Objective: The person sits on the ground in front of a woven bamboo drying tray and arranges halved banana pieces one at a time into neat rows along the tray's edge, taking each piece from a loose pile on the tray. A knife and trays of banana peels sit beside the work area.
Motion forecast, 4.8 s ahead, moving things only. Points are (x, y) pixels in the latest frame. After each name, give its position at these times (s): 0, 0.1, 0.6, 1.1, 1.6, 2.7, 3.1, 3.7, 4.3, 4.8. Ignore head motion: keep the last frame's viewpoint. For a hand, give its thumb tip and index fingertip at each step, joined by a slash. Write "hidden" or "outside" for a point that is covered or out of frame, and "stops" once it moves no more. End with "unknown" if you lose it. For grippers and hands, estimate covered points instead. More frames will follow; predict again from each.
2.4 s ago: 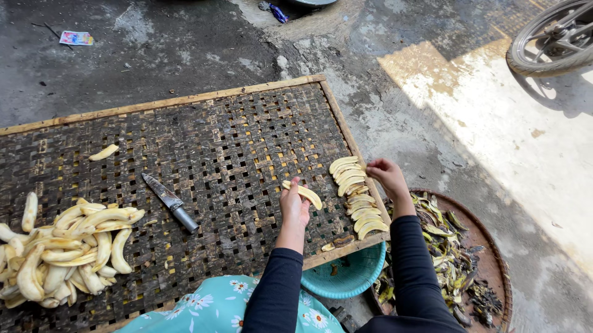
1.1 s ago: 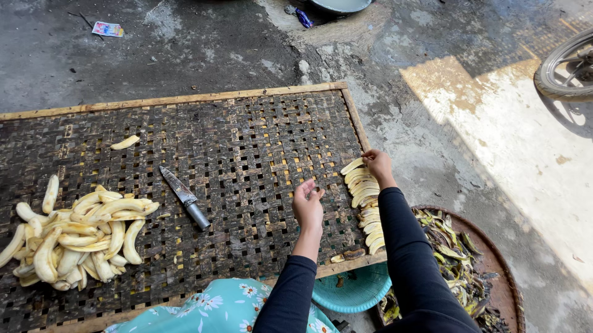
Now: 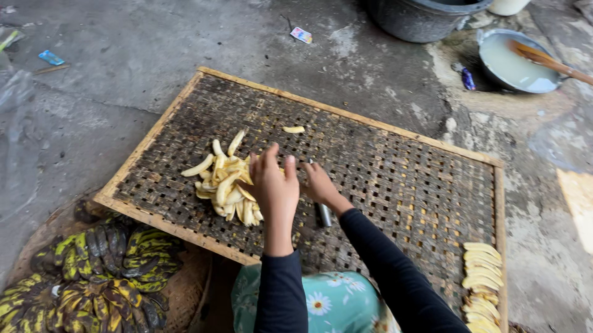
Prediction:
handful of peeled banana halves: hidden hidden (269, 166) (313, 175) (370, 222) (371, 224) (373, 211) stops
small banana piece: hidden hidden hidden hidden hidden (445, 269) (442, 315) (445, 316) (448, 321) (448, 321)
left hand: (290, 158)/(276, 147) (253, 152)/(243, 140) (229, 158)/(222, 147) (275, 137)/(275, 129) (376, 179)/(388, 214) (383, 200)/(385, 208) (378, 188)/(379, 193) stops
right hand: (297, 185)/(299, 160) (278, 191)/(279, 161) (276, 179)/(269, 155) (300, 171)/(299, 163) (355, 204)/(353, 210) (427, 254)/(426, 250) (433, 303)/(433, 298) (431, 329)/(436, 316) (410, 318)/(417, 311) (443, 317)/(445, 309)

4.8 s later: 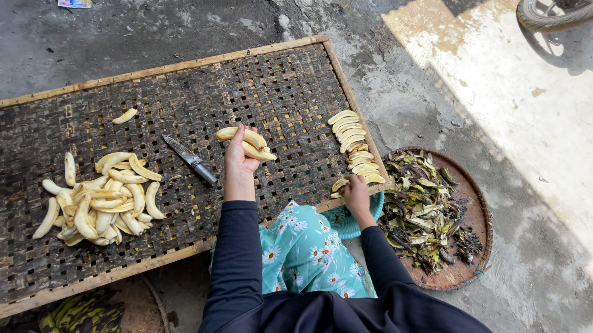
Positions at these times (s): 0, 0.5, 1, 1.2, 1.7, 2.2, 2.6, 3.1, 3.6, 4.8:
handful of peeled banana halves: (248, 142) (284, 147) (300, 156) (302, 148) (294, 136) (292, 130) (304, 132) stops
thin yellow banana slice: hidden hidden hidden hidden (317, 121) (312, 119) (334, 112) (337, 106) stops
left hand: (240, 122)/(244, 124) (287, 127)/(290, 127) (314, 154)/(306, 139) (314, 143)/(303, 134) (299, 120)/(295, 118) (290, 114)/(290, 115) (304, 117)/(302, 117) (305, 117)/(303, 119) (308, 119)/(303, 117) (296, 113)/(311, 121)
right hand: (347, 183)/(346, 176) (347, 169)/(344, 163) (299, 142)/(302, 138) (307, 137)/(309, 128) (321, 132)/(321, 120) (320, 124)/(318, 119) (336, 106)/(334, 106) (304, 124)/(303, 113) (332, 94)/(329, 96) (307, 121)/(301, 120)

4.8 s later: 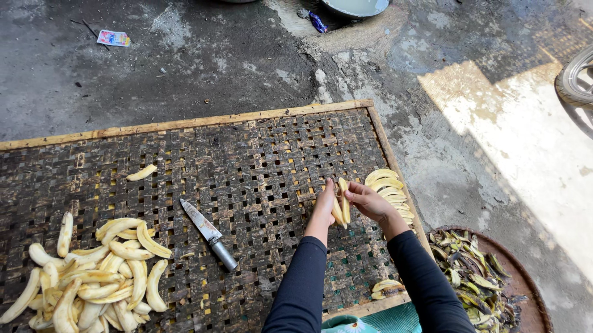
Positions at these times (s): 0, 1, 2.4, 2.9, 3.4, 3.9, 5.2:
handful of peeled banana halves: (341, 203) (330, 175) (371, 156) hidden hidden hidden hidden
flat curved banana half: (152, 243) (152, 243) (152, 243) (152, 243) (138, 235) hidden (376, 151)
left hand: (329, 177)/(343, 186) (333, 171)/(328, 169) (328, 173)/(318, 169) (308, 126)/(298, 122) (171, 116)/(161, 104) (46, 180)/(25, 171) (163, 137)/(148, 131)
right hand: (344, 191)/(336, 188) (341, 180)/(335, 172) (375, 143)/(373, 141) (336, 144)/(332, 140) (161, 227)/(155, 219) (170, 219)/(167, 213) (392, 150)/(396, 148)

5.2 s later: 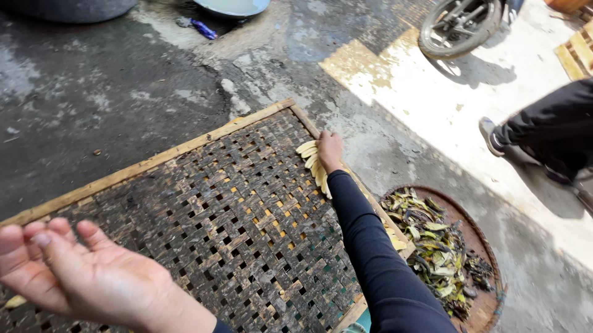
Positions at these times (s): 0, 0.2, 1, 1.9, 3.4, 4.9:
small stack of banana halves: hidden hidden outside outside outside (237, 192)
left hand: (39, 237)/(9, 238) (51, 228)/(25, 228) (31, 196)/(11, 184) outside (4, 247)/outside (225, 164)/(232, 170)
right hand: (318, 140)/(321, 136) (317, 138)/(314, 134) (70, 288)/(45, 285) outside outside/(80, 323) (243, 167)/(241, 158)

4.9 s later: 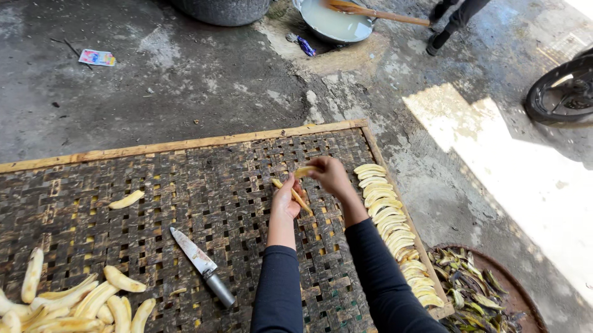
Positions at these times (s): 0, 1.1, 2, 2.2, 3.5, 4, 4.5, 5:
small stack of banana halves: (296, 190) (305, 183) (322, 173) (334, 158) (353, 152) (353, 152) hidden hidden
short yellow banana slice: (123, 280) (123, 280) (123, 280) (123, 280) (110, 266) (290, 163) (353, 145) (356, 145)
left hand: (292, 164)/(296, 172) (297, 174)/(307, 180) (315, 181)/(312, 176) (306, 178)/(298, 174) (235, 105)/(230, 97) (138, 210)/(129, 186) (122, 215)/(104, 196) (141, 206)/(120, 201)
right hand: (307, 172)/(307, 164) (312, 177)/(310, 176) (329, 165)/(323, 161) (344, 147)/(340, 145) (136, 274)/(117, 252) (304, 157)/(301, 153) (361, 136)/(359, 134) (344, 139)/(345, 134)

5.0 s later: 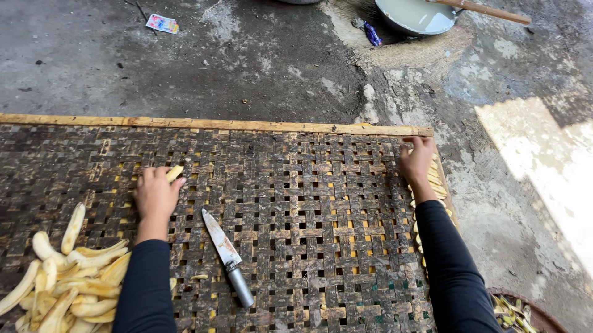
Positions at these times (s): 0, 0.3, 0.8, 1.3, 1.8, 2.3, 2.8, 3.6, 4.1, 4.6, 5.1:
short peeled banana half: (173, 173) (179, 173) (297, 167) (317, 188) (346, 172) (411, 147) stops
pale curved banana slice: hidden hidden hidden hidden hidden hidden hidden hidden hidden (280, 248) (409, 138)
left hand: (183, 178)/(165, 168) (186, 174)/(161, 168) (298, 174)/(303, 168) (275, 180)/(278, 172) (198, 279)/(191, 262) outside/(150, 321) (176, 298)/(152, 287) (110, 297)/(111, 281) (120, 292)/(117, 281) (251, 273)/(248, 254) (137, 316)/(125, 300)
right hand: (402, 144)/(405, 138) (349, 152)/(350, 147) (323, 152)/(303, 159) (315, 178)/(317, 159) (355, 166)/(350, 163) (424, 144)/(420, 138) (419, 142)/(428, 135) (364, 205)/(366, 192) (326, 233)/(323, 221) (297, 222)/(292, 220) (426, 131)/(425, 127)

